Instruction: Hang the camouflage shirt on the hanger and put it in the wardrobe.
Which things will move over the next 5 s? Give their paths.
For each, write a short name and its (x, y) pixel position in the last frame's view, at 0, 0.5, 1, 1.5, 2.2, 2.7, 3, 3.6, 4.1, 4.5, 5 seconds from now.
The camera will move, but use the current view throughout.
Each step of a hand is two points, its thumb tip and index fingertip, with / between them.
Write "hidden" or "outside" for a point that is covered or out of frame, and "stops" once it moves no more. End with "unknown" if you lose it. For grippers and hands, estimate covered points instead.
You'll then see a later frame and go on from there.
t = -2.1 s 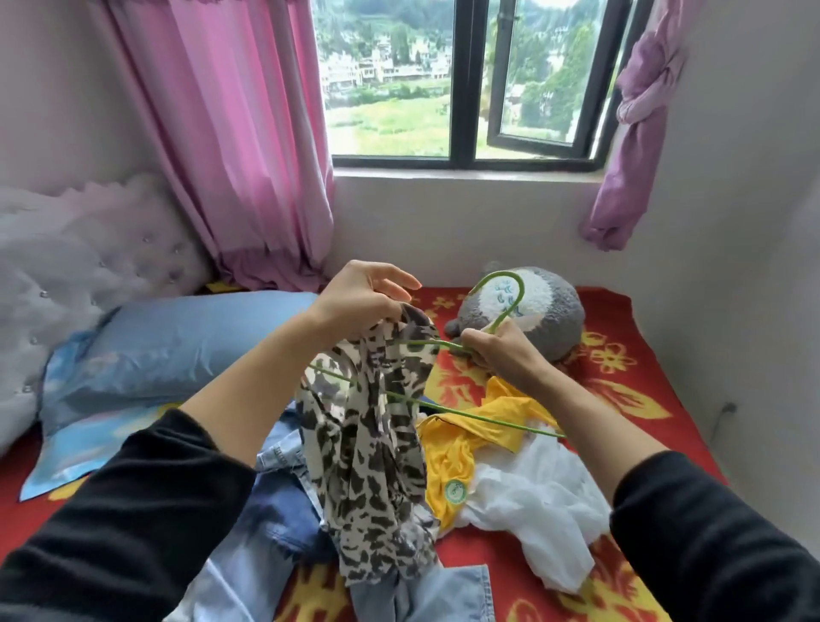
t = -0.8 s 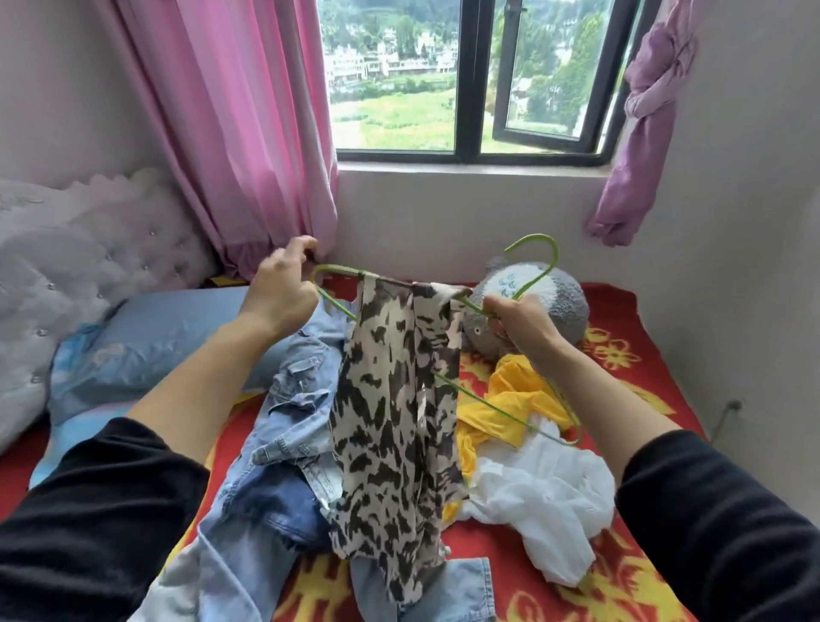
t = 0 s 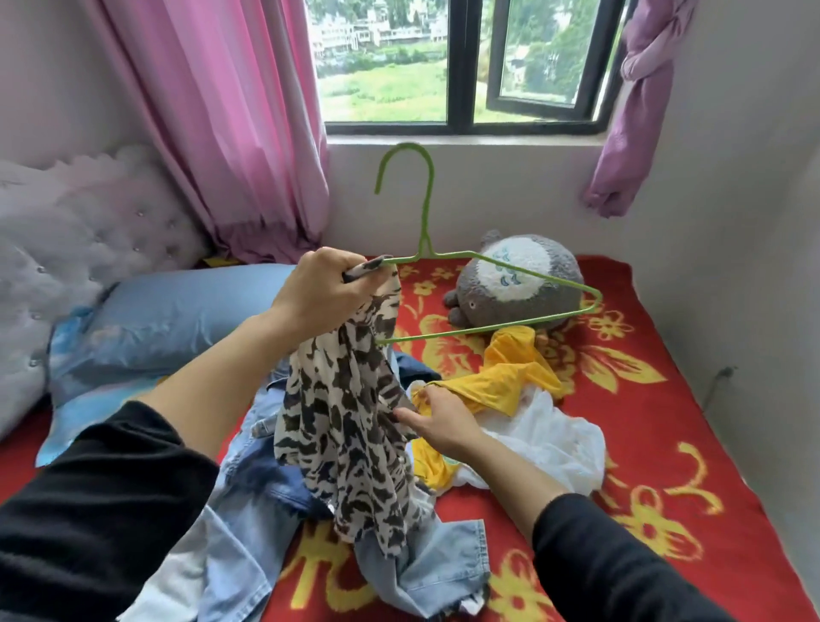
camouflage shirt: (346, 417) (352, 433) (387, 410) (382, 410) (385, 421) (400, 453) (398, 466) (402, 521) (363, 524) (333, 523) outside
green hanger: (424, 257) (351, 259) (359, 281) (369, 291) (377, 304) (366, 316) (337, 326) (347, 334) (339, 313) (242, 231) outside
left hand: (390, 265)/(345, 294) (325, 277)/(277, 306) (329, 296)/(287, 323) (333, 297)/(298, 320) (341, 314)/(298, 333) (330, 329)/(275, 355) (307, 348)/(256, 397) (314, 360)/(286, 425) (295, 338)/(243, 399) outside unknown
right hand: (395, 408)/(414, 403) (485, 375)/(473, 369) (518, 315)/(512, 307) (501, 296)/(502, 297) (407, 289)/(407, 286) (417, 311)/(426, 322) (531, 318)/(522, 336) (477, 390)/(471, 393) (398, 314)/(397, 269) (313, 218)/(280, 220) outside

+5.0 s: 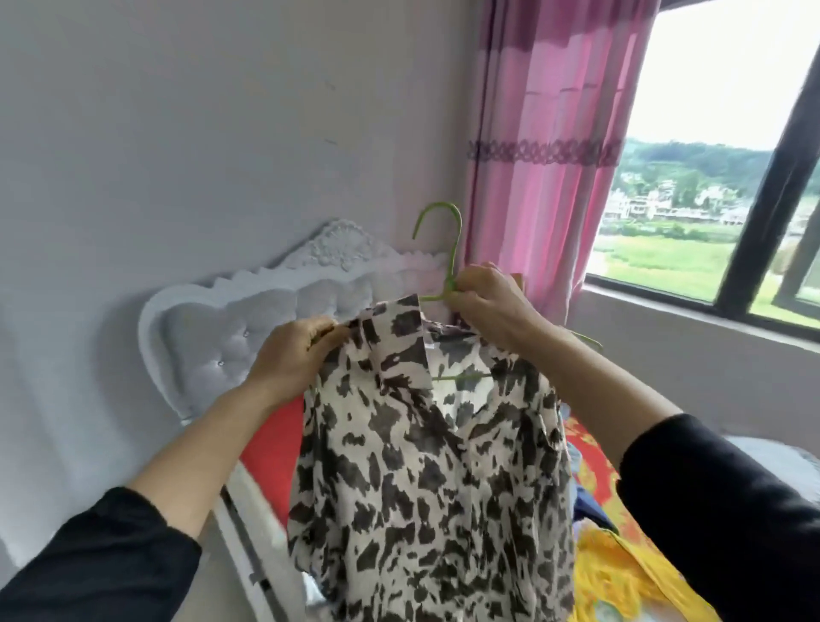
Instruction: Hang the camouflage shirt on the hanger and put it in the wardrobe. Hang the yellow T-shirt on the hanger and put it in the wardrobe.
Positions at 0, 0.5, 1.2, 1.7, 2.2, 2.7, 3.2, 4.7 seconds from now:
camouflage shirt: (433, 487) (148, 489) outside outside outside outside outside outside
green hanger: (448, 295) (119, 292) outside outside outside outside outside outside
left hand: (353, 323)/(342, 356) (52, 403)/(55, 389) outside outside outside outside outside outside
right hand: (448, 294)/(458, 316) (96, 283)/(117, 308) outside outside outside outside outside outside

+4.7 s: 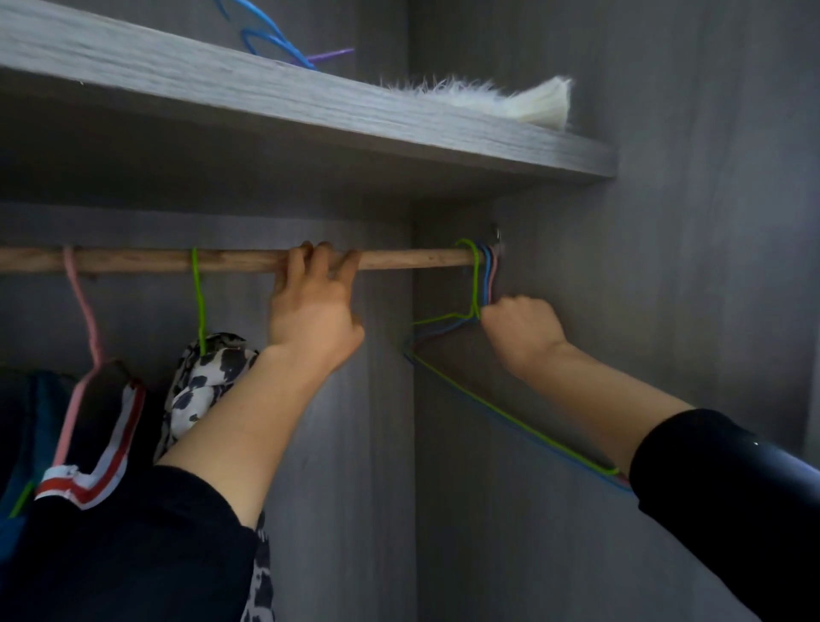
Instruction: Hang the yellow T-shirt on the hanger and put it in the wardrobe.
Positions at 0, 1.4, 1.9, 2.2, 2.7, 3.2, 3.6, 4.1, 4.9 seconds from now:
green hanger: (474, 315) outside outside outside hidden hidden hidden hidden hidden
left hand: (346, 312)/(351, 245) (717, 547)/(705, 473) outside outside outside unknown
right hand: (500, 318)/(489, 316) outside unknown

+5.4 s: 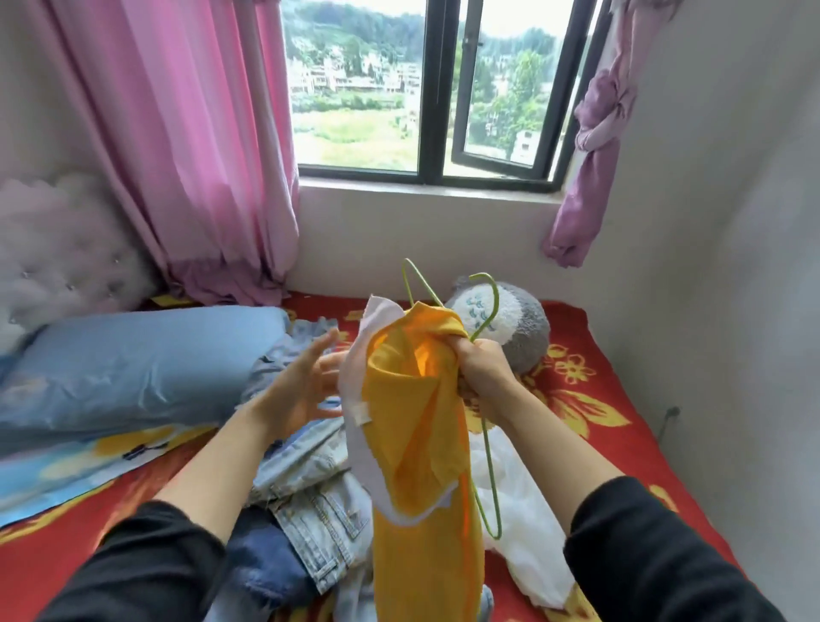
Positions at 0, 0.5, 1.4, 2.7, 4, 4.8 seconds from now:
green hanger: (471, 341) (498, 320) (547, 262) (370, 293) (360, 265) outside
yellow T-shirt: (420, 449) (414, 394) (380, 444) (357, 461) (350, 470) outside
left hand: (343, 334)/(374, 363) (361, 385)/(373, 390) (401, 314)/(416, 324) (249, 327)/(278, 301) (222, 303)/(223, 278) (101, 596)/(74, 540)
right hand: (445, 329)/(456, 356) (481, 302)/(471, 331) (540, 239)/(516, 260) (344, 285)/(373, 309) (323, 228)/(350, 281) outside

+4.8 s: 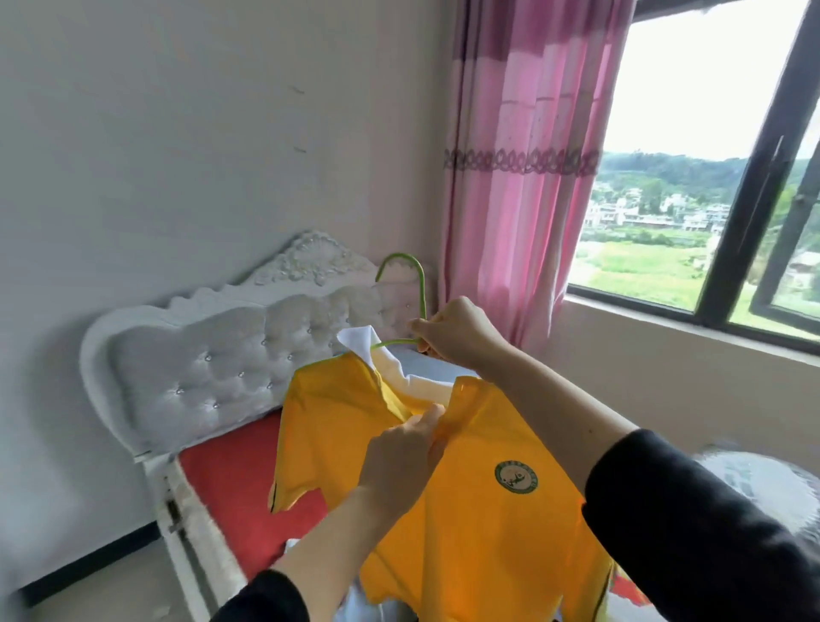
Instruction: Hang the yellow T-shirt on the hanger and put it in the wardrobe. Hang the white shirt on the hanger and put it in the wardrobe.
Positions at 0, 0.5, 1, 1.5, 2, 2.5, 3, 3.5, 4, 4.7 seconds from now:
green hanger: (422, 340) (173, 346) outside outside outside outside outside outside stops
yellow T-shirt: (455, 507) (255, 549) outside outside outside outside outside outside stops
left hand: (450, 425)/(442, 404) (210, 492)/(181, 524) outside outside outside outside outside outside outside outside
right hand: (411, 321)/(427, 349) (146, 329)/(167, 358) outside outside outside outside outside outside outside outside

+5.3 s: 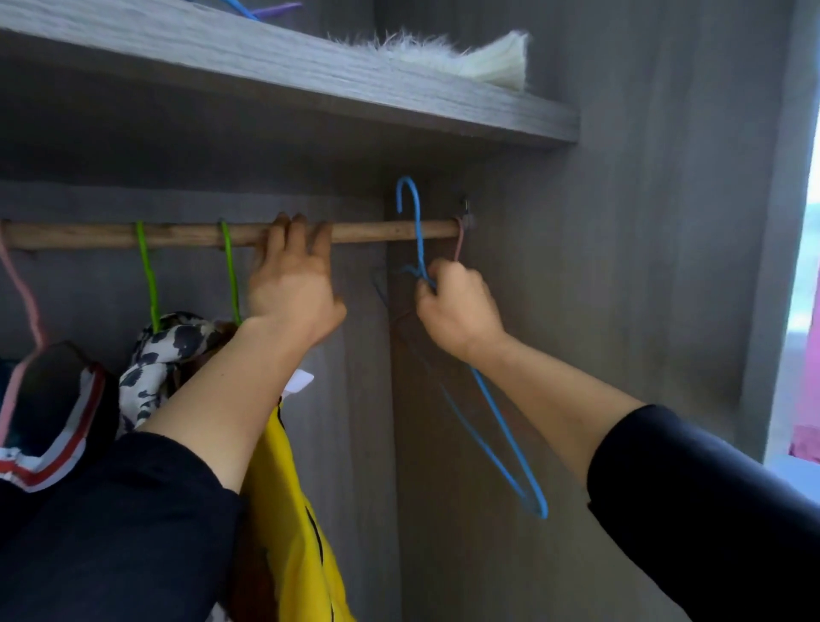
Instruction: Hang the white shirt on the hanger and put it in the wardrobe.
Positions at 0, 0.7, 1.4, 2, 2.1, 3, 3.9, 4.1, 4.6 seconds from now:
blue hanger: (424, 277) (707, 493) hidden hidden hidden hidden hidden hidden hidden
left hand: (334, 291)/(321, 214) (610, 472)/(585, 401) outside unknown
right hand: (423, 278)/(427, 285) (771, 539)/outside unknown

